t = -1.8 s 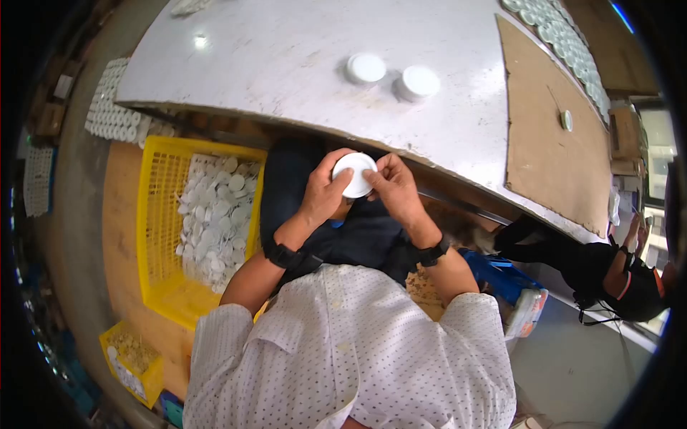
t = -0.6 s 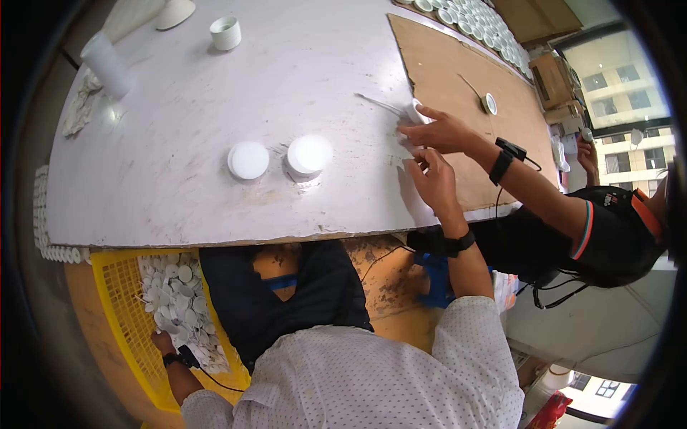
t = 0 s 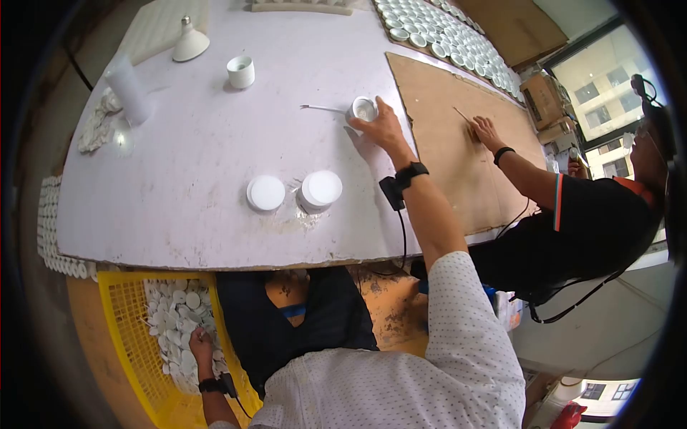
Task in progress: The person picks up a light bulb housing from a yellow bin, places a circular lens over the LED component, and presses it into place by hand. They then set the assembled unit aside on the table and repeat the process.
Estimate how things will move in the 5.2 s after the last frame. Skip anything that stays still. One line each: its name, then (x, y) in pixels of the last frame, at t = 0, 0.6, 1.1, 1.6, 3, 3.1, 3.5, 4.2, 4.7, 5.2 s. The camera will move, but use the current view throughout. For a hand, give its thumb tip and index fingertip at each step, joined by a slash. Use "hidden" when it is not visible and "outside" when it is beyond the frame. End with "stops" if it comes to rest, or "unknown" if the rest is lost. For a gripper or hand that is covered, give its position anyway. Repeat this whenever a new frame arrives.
white round bulb housing: (364, 110) (398, 215) (284, 331) (255, 329) (287, 309) (286, 309) (285, 309) (242, 314) (190, 346) hidden
white round bulb housing: (473, 131) (473, 131) (473, 131) (473, 131) (473, 131) (473, 131) (473, 131) (473, 131) (371, 115) (393, 125)
frosted circular lens: hidden hidden hidden (320, 180) (288, 305) (288, 305) (285, 306) (244, 309) (191, 345) hidden
left hand: (205, 335)/(202, 329) (289, 326)/(281, 302) (300, 339)/(276, 306) (272, 339)/(246, 307) (298, 318)/(282, 286) (293, 313)/(281, 286) (285, 309)/(280, 287) (230, 304)/(234, 291) (196, 350)/(187, 341) (191, 340)/(184, 335)
right hand: (352, 121)/(379, 99) (388, 242)/(406, 189) (318, 308)/(314, 273) (331, 177)/(342, 185) (317, 313)/(294, 305) (314, 315)/(291, 308) (309, 317)/(289, 312) (323, 278)/(316, 258) (355, 127)/(382, 107) (382, 137)/(407, 120)

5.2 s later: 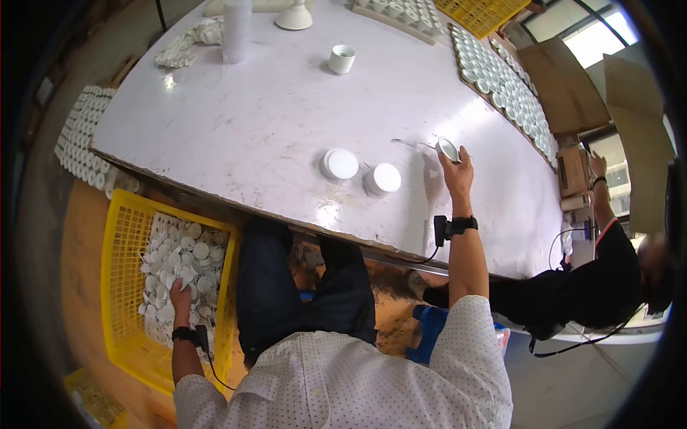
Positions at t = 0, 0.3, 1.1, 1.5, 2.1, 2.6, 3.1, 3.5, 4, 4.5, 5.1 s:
white round bulb housing: (448, 150) (461, 184) (307, 278) (292, 275) (293, 275) (293, 275) (303, 275) (313, 266) (330, 258) (328, 258) (302, 256)
frosted circular lens: hidden hidden (384, 175) (385, 174) (385, 171) (392, 176) (417, 193) (403, 217) (336, 257) (328, 259) (303, 256)
left hand: (187, 286)/(181, 278) (260, 275)/(259, 258) (314, 302)/(305, 261) (301, 296)/(291, 260) (302, 295)/(290, 260) (304, 294)/(291, 260) (310, 295)/(302, 261) (320, 286)/(311, 250) (334, 280)/(323, 240) (330, 267)/(321, 240) (307, 262)/(294, 239)
right hand: (441, 155)/(463, 148) (453, 193)/(480, 180) (396, 183)/(404, 186) (391, 171)/(396, 180) (396, 169)/(399, 181) (408, 177)/(404, 185) (418, 199)/(420, 198) (411, 215)/(409, 220) (343, 252)/(348, 254) (332, 253)/(341, 250) (327, 254)/(335, 251)

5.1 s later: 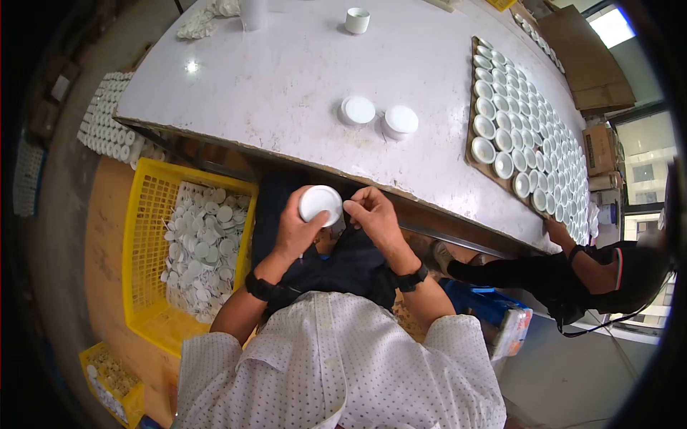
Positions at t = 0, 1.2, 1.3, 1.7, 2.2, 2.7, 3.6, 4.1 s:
left hand: (324, 211)/(312, 188) (240, 233)/(236, 227) (241, 233)/(238, 228) (241, 238)/(239, 231) (237, 238)/(234, 235) (232, 240)/(231, 239) (217, 198)/(227, 201) (246, 199)/(244, 189)
right hand: (344, 203)/(353, 201) (378, 92)/(397, 61) (378, 94)/(395, 60) (367, 82)/(366, 45) (345, 80)/(322, 64) (334, 70)/(316, 60) (619, 351)/(621, 351) unknown

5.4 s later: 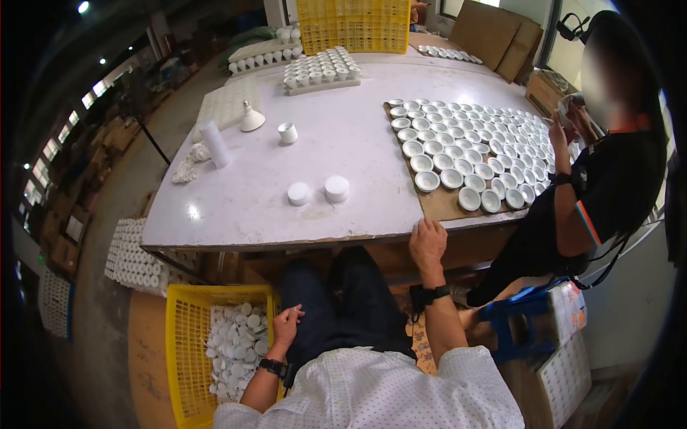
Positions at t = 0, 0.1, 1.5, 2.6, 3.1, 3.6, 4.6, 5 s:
white round bulb housing: hidden hidden hidden (385, 185) (326, 301) (324, 297) (320, 290) (321, 277)
frosted circular lens: hidden hidden hidden hidden hidden (339, 186) (356, 206) (330, 271)
left hand: (293, 308)/(301, 311) (297, 307)/(304, 310) (308, 304)/(312, 303) (309, 299)/(302, 285) (335, 315)/(318, 284) unknown
right hand: (415, 229)/(421, 218) (416, 229)/(423, 220) (374, 295)/(379, 275) (379, 200)/(387, 166) (333, 283)/(325, 257) (342, 184)/(354, 192) (358, 209)/(361, 202) (346, 277)/(334, 268)

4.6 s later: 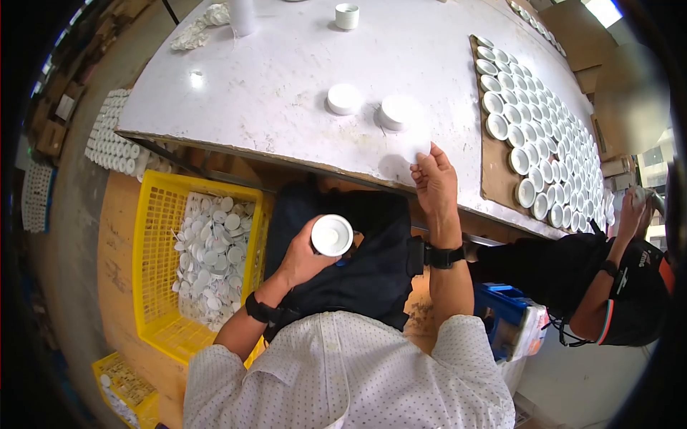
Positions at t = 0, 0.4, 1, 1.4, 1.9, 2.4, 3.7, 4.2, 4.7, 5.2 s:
white round bulb housing: (332, 236) (340, 223) (338, 229) (337, 232) (243, 227) hidden hidden hidden hidden hidden
white round bulb housing: hidden hidden hidden (467, 144) (467, 144) (477, 131) (329, 239) (358, 222) (369, 218) (360, 223)
frosted circular lens: (416, 146) (356, 220) (339, 229) (337, 232) (243, 226) hidden hidden hidden hidden hidden
frosted circular lens: hidden hidden hidden hidden hidden hidden (401, 107) (433, 138) (362, 217) (355, 221)
left hand: (339, 257)/(328, 217) (347, 244)/(337, 203) (339, 229)/(336, 210) (336, 230)/(332, 213) (250, 229)/(236, 215) (210, 261)/(196, 258) (333, 256)/(329, 221) (349, 246)/(346, 207) (367, 235)/(359, 196) (358, 228)/(353, 200)
right hand: (419, 152)/(423, 143) (372, 232)/(364, 221) (355, 248)/(345, 233) (351, 251)/(344, 239) (442, 157)/(457, 139) (456, 138)/(482, 123) (417, 105)/(419, 117) (442, 142)/(434, 143) (371, 215)/(371, 210) (362, 215)/(373, 217)

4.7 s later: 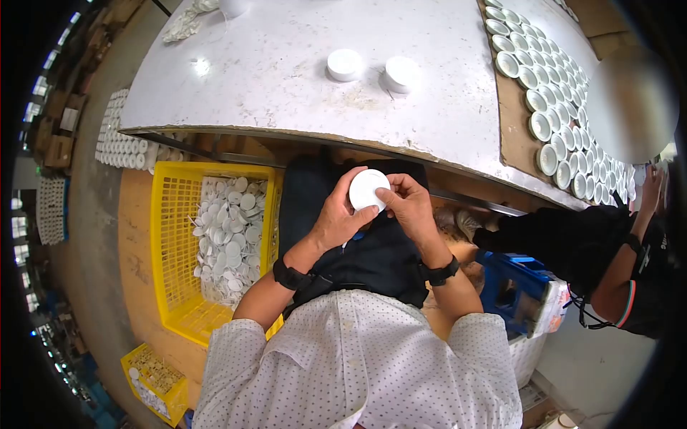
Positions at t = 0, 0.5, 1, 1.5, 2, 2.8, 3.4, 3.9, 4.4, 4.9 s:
white round bulb housing: (369, 191) (360, 197) (348, 198) (320, 197) (240, 215) hidden hidden hidden hidden hidden
white round bulb housing: hidden hidden hidden hidden hidden (476, 91) (415, 188) (337, 210) (332, 214) (340, 215)
frosted circular lens: (370, 190) (363, 195) (347, 199) (339, 195) (241, 214) hidden hidden hidden hidden hidden
frosted circular lens: hidden hidden hidden hidden hidden hidden hidden hidden (406, 69) (426, 78)
left hand: (376, 209)/(365, 168) (366, 202)/(359, 172) (352, 207)/(348, 180) (343, 197)/(338, 175) (236, 214)/(233, 205) (254, 215)/(260, 223) (371, 224)/(373, 172) (343, 236)/(339, 193) (337, 239)/(334, 199) (345, 239)/(341, 200)
right hand: (379, 188)/(380, 183) (371, 188)/(383, 189) (356, 195)/(370, 202) (359, 192)/(366, 196) (417, 174)/(420, 178) (464, 98)/(490, 87) (414, 213)/(429, 164) (387, 180)/(394, 142) (412, 71)/(420, 88) (436, 80)/(431, 89)

